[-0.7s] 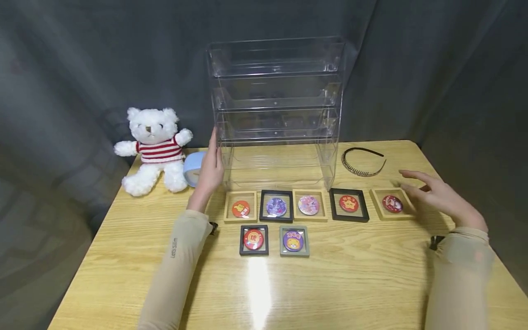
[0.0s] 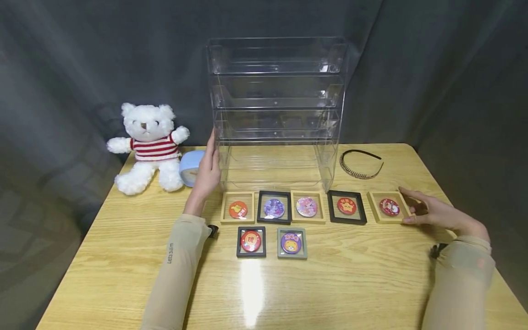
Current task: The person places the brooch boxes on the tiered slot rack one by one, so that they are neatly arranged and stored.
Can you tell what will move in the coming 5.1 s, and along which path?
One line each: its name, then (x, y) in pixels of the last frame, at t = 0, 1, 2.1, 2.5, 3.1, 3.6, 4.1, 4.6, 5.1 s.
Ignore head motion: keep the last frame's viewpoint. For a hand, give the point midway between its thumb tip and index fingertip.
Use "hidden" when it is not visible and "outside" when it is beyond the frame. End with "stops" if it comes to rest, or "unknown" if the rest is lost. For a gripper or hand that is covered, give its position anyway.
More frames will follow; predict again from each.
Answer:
yellow box with dark red brooch: (389, 207) (388, 207) (394, 205) (397, 199) (396, 171) (385, 158) (372, 136) (359, 110) (344, 88)
right hand: (407, 206) (405, 205) (409, 204) (416, 194) (421, 166) (414, 153) (401, 128) (387, 101) (370, 76)

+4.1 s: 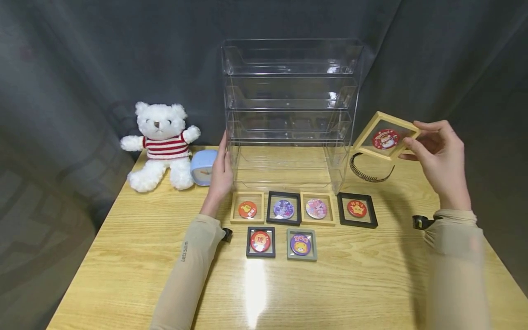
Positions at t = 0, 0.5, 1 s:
yellow box with dark red brooch: (386, 138) (374, 112) (359, 90)
right hand: (416, 131) (402, 103) (385, 78)

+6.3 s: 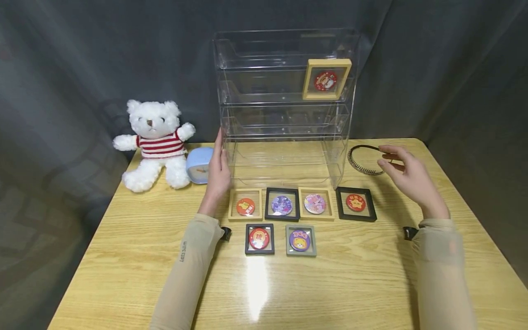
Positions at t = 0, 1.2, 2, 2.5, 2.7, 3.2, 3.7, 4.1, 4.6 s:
black box with red paw brooch: (356, 204) (356, 203) (358, 202) (360, 200) (360, 199) (360, 198) (360, 197) (361, 193) (363, 188)
right hand: (385, 153) (372, 202) (372, 202) (375, 194) (376, 193) (379, 191) (381, 190) (382, 186) (385, 181)

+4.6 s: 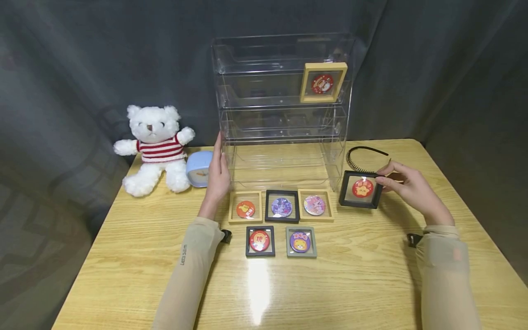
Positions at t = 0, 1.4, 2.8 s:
black box with red paw brooch: (361, 189) (346, 131) (297, 77)
right hand: (383, 181) (374, 118) (321, 60)

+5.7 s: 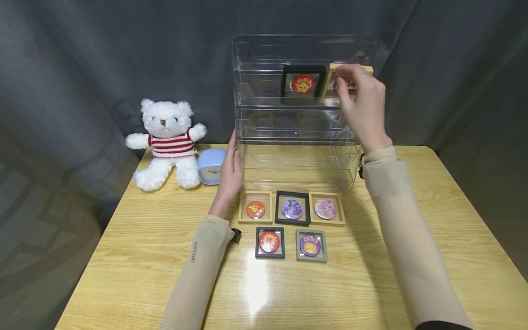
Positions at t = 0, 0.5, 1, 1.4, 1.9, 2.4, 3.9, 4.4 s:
right hand: (343, 71) (364, 120) (372, 157) (357, 183) (346, 203) (343, 211) stops

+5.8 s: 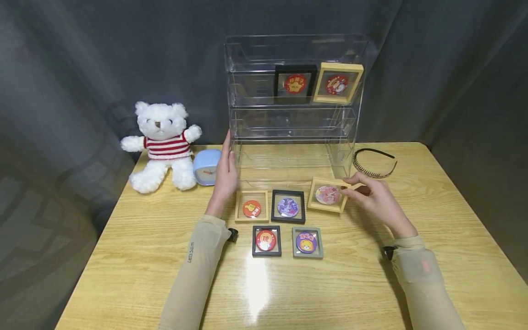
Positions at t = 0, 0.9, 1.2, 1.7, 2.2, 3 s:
yellow box with pink brooch: (328, 195) (332, 179) (329, 166) (320, 131) (293, 99) (255, 65)
right hand: (348, 191) (356, 177) (353, 162) (346, 127) (319, 94) (275, 58)

